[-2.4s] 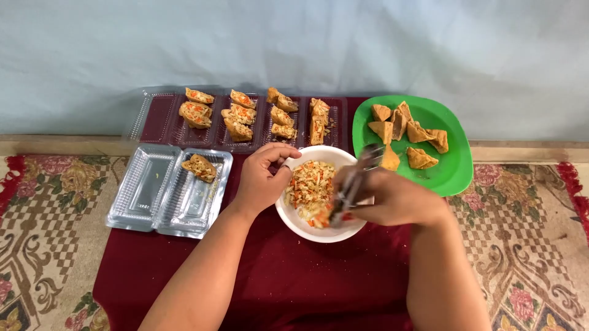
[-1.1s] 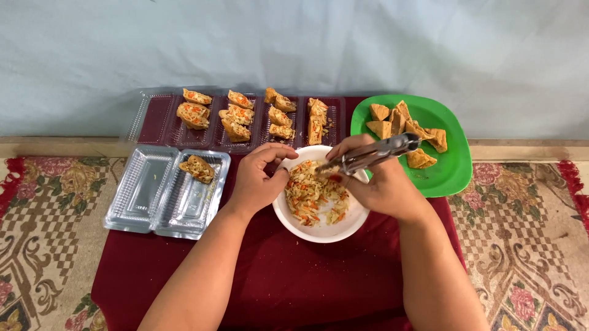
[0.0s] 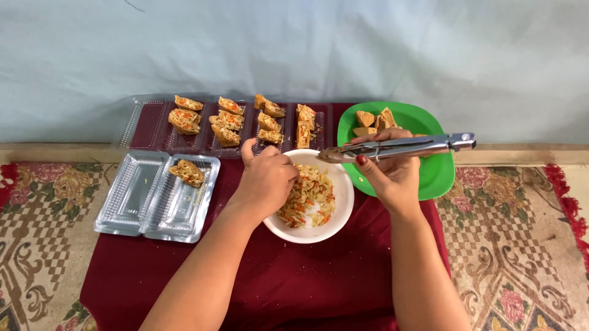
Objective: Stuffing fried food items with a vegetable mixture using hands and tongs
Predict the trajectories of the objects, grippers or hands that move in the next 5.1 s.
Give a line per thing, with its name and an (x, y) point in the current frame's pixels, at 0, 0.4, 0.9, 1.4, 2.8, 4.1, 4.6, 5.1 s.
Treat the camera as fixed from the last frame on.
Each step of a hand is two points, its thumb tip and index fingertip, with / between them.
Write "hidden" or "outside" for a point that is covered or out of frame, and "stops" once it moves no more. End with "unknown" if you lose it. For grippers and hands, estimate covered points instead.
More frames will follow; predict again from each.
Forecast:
metal tongs: (398, 148) (387, 149) (386, 152) (381, 153) (381, 164) (371, 170) (373, 171) (362, 175)
left hand: (296, 176)/(296, 177) (289, 174)/(294, 172) (295, 172)/(296, 176) (279, 188)/(284, 190) (287, 175)/(291, 135) (283, 166)/(290, 142) (292, 180)/(298, 166) (315, 200)/(312, 182)
right hand: (356, 154)/(375, 138) (349, 156)/(368, 140) (349, 159)/(366, 143) (342, 162)/(360, 145) (339, 170)/(362, 151) (336, 175)/(358, 160) (335, 176)/(353, 161) (327, 192)/(335, 168)

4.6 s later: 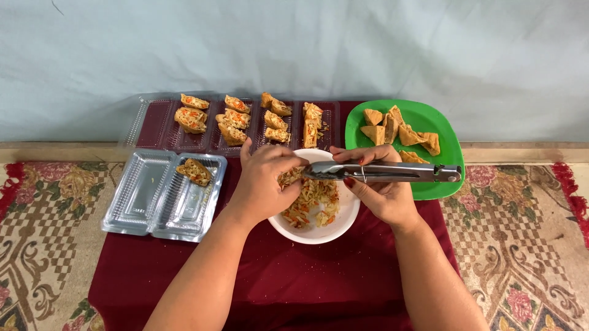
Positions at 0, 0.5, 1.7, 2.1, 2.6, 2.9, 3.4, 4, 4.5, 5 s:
metal tongs: (381, 172) (369, 176) (389, 148) (378, 153) (383, 149) (396, 146) (392, 148) (390, 153) (390, 155) (391, 158)
left hand: (297, 181)/(304, 167) (321, 202)/(318, 183) (290, 174)/(291, 171) (281, 186)/(285, 185) (286, 191)/(287, 192) (294, 167)/(296, 172) (300, 170)/(303, 172) (298, 171)/(300, 165) stops
right hand: (342, 177)/(360, 162) (333, 194)/(341, 169) (406, 145)/(393, 131) (360, 161)/(372, 137) (366, 154)/(387, 135) (372, 150)/(394, 131) (366, 155)/(384, 139) (364, 161)/(387, 141) (361, 163)/(387, 144) (359, 164)/(387, 147)

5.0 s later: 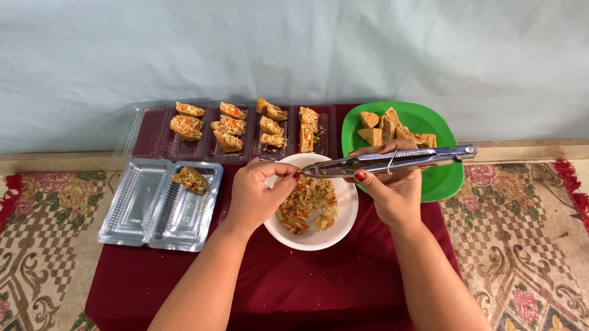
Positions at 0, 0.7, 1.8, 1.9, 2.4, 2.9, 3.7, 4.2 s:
metal tongs: (387, 162) (389, 194) (388, 176) (388, 174) (391, 166) (397, 156) stops
left hand: (296, 178)/(296, 173) (298, 177)/(295, 175) (299, 200)/(303, 204) (302, 200)/(302, 199) (296, 192)/(298, 193) (317, 209)/(323, 215) (331, 212)/(331, 220) (296, 200)/(293, 206)
right hand: (355, 168)/(383, 150) (343, 197)/(381, 182) (346, 191)/(372, 168) (345, 189)/(370, 167) (351, 182)/(374, 158) (363, 166)/(389, 148) (361, 160)/(388, 145) (360, 160)/(388, 145)

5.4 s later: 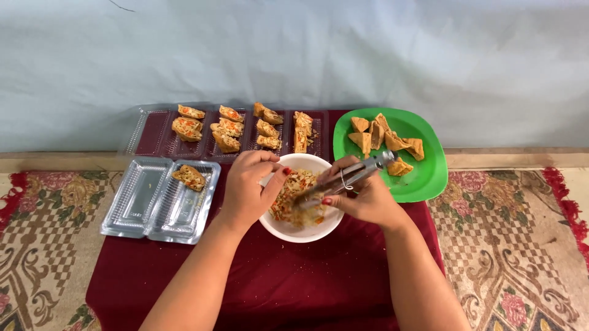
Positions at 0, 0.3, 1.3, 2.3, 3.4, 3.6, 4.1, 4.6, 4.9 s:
metal tongs: (344, 180) (363, 171) (367, 171) (384, 159) (362, 167) (362, 166) (362, 166) (362, 168) (358, 170)
left hand: (288, 168)/(281, 174) (265, 170)/(276, 180) (277, 179)/(280, 182) (283, 183)/(284, 185) (290, 194)/(288, 195) (291, 194)/(289, 195) (291, 196)/(288, 196) (295, 205)/(288, 198) (295, 203)/(290, 198)
right hand: (318, 201)/(328, 175) (334, 188)/(350, 163) (335, 182)/(356, 164) (358, 173)/(374, 153) (342, 175)/(356, 157) (343, 175)/(357, 157) (344, 174)/(358, 157) (343, 177)/(358, 160) (337, 180)/(353, 162)

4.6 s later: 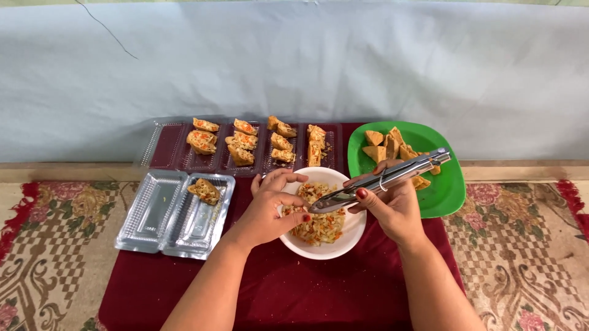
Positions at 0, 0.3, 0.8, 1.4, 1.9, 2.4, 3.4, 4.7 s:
left hand: (312, 218)/(304, 211) (312, 217)/(306, 211) (305, 205)/(304, 202) (303, 197)/(301, 198) (303, 198)/(301, 198) (310, 208)/(304, 207) (307, 209)/(303, 211) (306, 206)/(304, 204)

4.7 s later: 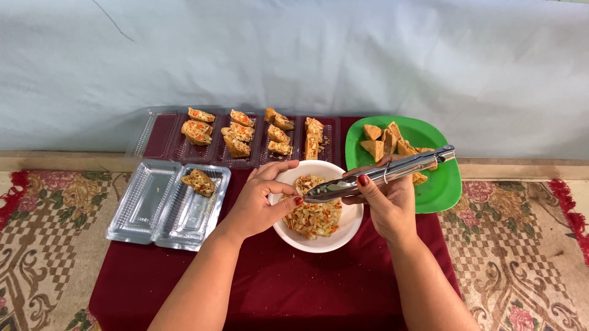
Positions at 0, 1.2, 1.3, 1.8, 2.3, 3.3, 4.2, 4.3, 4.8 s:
metal tongs: (380, 175) (378, 174) (378, 174) (380, 174) (380, 175) (393, 172) (364, 180) (372, 179) (385, 192)
left hand: (302, 200)/(299, 198) (299, 200)/(299, 195) (298, 200)/(299, 196) (296, 195)/(299, 191) (296, 192)/(299, 190) (302, 203)/(302, 203) (287, 177)/(290, 174) (288, 175)/(289, 173) (289, 177)/(286, 182)
right hand: (363, 175)/(379, 164) (362, 176)/(381, 165) (363, 176)/(381, 165) (363, 176)/(382, 165) (362, 175)/(382, 166) (374, 172)/(394, 161) (337, 195)/(354, 172) (347, 190)/(364, 169) (344, 211)/(363, 186)

